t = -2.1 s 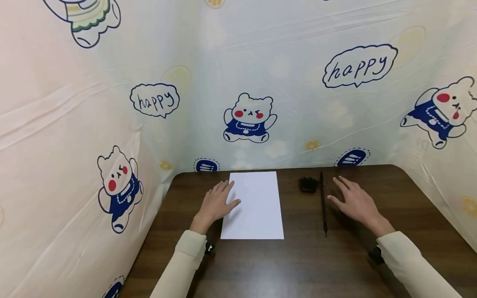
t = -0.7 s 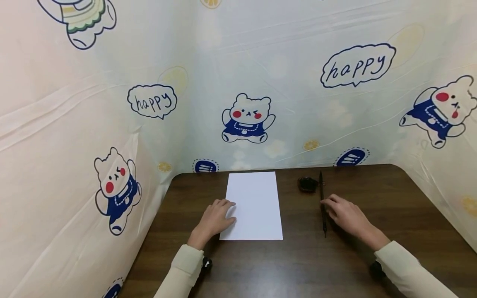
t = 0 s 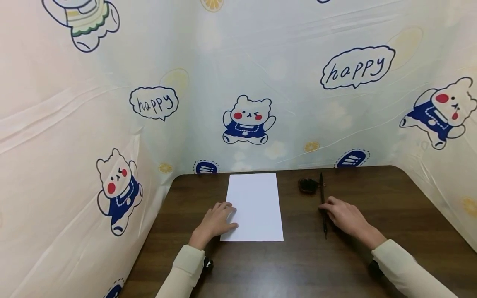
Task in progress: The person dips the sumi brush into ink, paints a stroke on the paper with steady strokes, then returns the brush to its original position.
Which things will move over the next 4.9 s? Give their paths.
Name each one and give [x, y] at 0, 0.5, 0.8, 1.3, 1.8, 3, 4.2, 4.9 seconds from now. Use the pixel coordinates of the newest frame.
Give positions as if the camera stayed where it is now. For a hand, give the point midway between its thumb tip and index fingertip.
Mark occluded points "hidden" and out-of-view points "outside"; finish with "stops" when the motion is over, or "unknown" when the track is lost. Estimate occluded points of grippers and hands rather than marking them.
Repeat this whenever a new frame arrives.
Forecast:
dark calligraphy brush: [323, 205] [323, 205] [323, 204] [322, 204] [319, 203] [319, 197] [327, 185] [330, 177]
right hand: [318, 211] [316, 209] [316, 209] [315, 209] [311, 206] [313, 201] [320, 186] [321, 178]

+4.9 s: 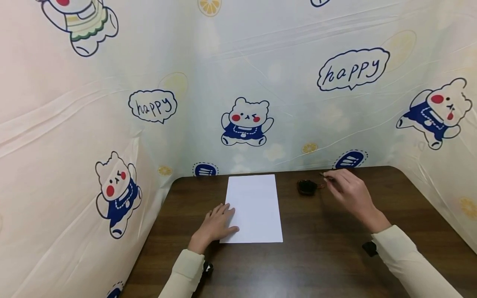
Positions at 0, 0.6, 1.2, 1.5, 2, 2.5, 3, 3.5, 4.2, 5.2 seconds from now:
dark calligraphy brush: [327, 178] [327, 175] [327, 176] [328, 178] [330, 181] [330, 180] [331, 177] [331, 181] [331, 179] [340, 181]
right hand: [318, 179] [318, 175] [321, 177] [321, 178] [324, 179] [324, 179] [324, 176] [324, 179] [324, 178] [336, 180]

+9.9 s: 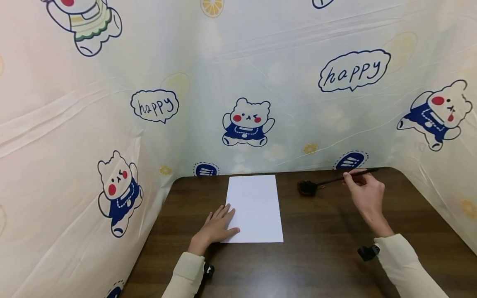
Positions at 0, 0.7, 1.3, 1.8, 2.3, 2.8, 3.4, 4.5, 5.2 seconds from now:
dark calligraphy brush: [344, 178] [334, 174] [323, 171] [310, 170] [298, 169] [287, 170] [277, 173] [262, 175] [252, 178]
right hand: [340, 175] [327, 171] [316, 168] [302, 168] [289, 168] [279, 169] [269, 171] [253, 174] [243, 177]

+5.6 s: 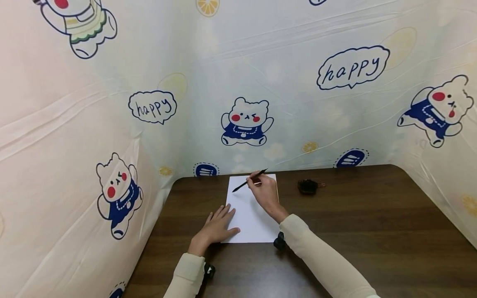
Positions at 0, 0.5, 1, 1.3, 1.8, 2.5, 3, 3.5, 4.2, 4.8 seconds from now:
dark calligraphy brush: [250, 180] [249, 184] [250, 186] [251, 186] [254, 186] [259, 186] [263, 185] [268, 185] [276, 185] [281, 185]
right hand: [241, 178] [241, 183] [241, 185] [241, 185] [246, 185] [251, 184] [255, 184] [260, 184] [267, 183] [273, 183]

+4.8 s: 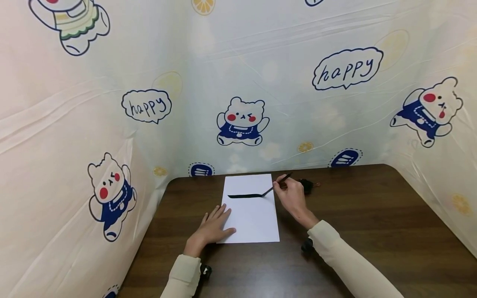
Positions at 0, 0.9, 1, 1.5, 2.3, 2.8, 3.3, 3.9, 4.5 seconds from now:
dark calligraphy brush: [277, 185] [282, 184] [282, 185] [286, 185] [288, 184] [289, 184] [291, 183] [298, 178] [308, 175]
right hand: [269, 183] [273, 183] [274, 183] [277, 183] [280, 183] [282, 183] [284, 181] [290, 176] [298, 173]

